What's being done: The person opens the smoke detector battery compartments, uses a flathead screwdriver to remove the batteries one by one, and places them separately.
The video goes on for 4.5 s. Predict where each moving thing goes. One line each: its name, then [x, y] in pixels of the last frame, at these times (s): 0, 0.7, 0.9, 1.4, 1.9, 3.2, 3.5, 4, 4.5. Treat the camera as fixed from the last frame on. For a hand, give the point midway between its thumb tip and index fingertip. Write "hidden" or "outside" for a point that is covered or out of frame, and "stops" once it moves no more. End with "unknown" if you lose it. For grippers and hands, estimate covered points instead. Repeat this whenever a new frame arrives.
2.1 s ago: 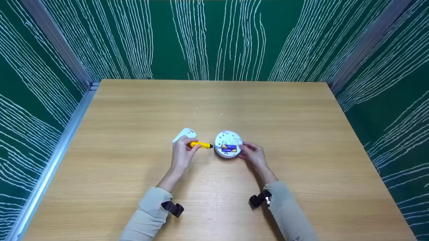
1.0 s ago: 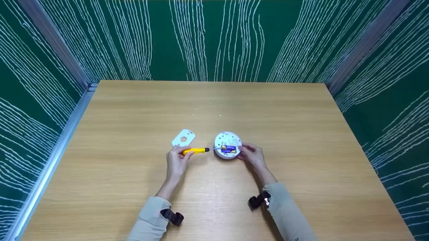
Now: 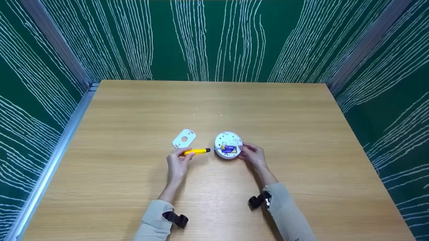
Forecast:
yellow flathead screwdriver: [202, 151] [197, 149] [196, 148] [198, 143] [200, 141] [199, 142] [200, 143] stops
right hand: [249, 144] [249, 143] [248, 142] [247, 138] [249, 135] [247, 149] [248, 146] [248, 142] [249, 139]

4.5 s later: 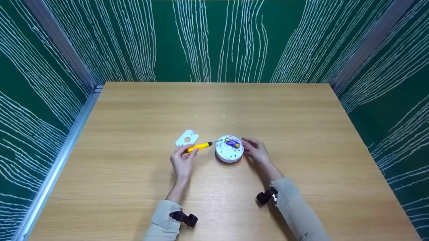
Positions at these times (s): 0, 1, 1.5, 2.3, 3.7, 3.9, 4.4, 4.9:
yellow flathead screwdriver: [204, 145] [206, 142] [208, 142] [210, 138] [214, 133] [212, 134] [208, 136] [204, 141]
left hand: [204, 145] [207, 141] [211, 140] [217, 134] [223, 125] [222, 127] [212, 131] [206, 138]
right hand: [252, 139] [248, 149] stops

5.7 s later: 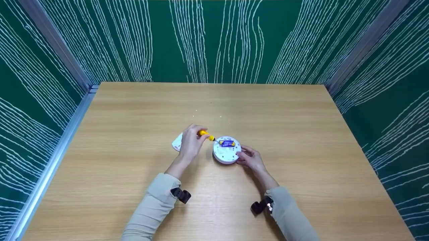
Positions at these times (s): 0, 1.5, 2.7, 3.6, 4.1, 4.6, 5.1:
left hand: [218, 130] [217, 125] [203, 134] [222, 126] [225, 127] [214, 130] [206, 134]

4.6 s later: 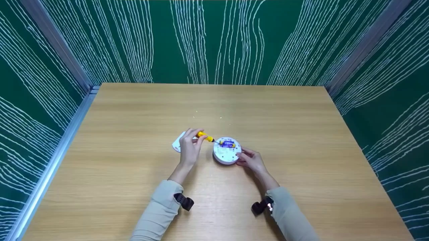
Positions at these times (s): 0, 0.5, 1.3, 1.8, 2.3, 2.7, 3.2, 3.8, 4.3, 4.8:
yellow flathead screwdriver: [208, 138] [204, 141] [196, 141] [177, 139] [166, 138] [166, 138] [167, 142] stops
left hand: [214, 131] [207, 135] [195, 137] [176, 138] [166, 137] [167, 139] [168, 145] [167, 144] [177, 144] [194, 145]

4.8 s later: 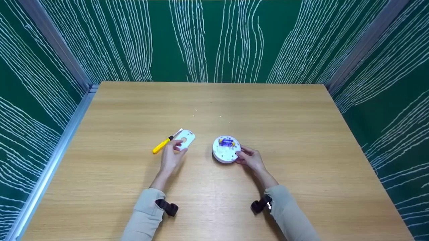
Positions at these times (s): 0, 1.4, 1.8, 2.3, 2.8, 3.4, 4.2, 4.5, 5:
purple and yellow battery: [226, 141] [226, 141] [226, 141] [226, 141] [225, 141] [222, 139] [203, 138] [200, 140] [199, 141]
left hand: [193, 144] [225, 138] [229, 138] [230, 138] [230, 138] [226, 137] [209, 137] [206, 139] [205, 140]

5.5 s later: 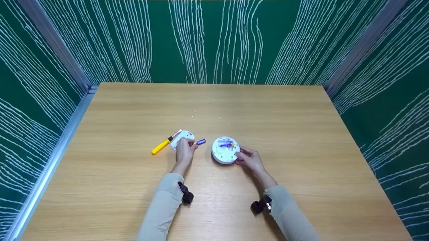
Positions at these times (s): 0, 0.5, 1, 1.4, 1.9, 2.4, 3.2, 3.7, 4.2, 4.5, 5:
left hand: [206, 142] [205, 144] [204, 142] [208, 143] [218, 144] [228, 142] [235, 141] stops

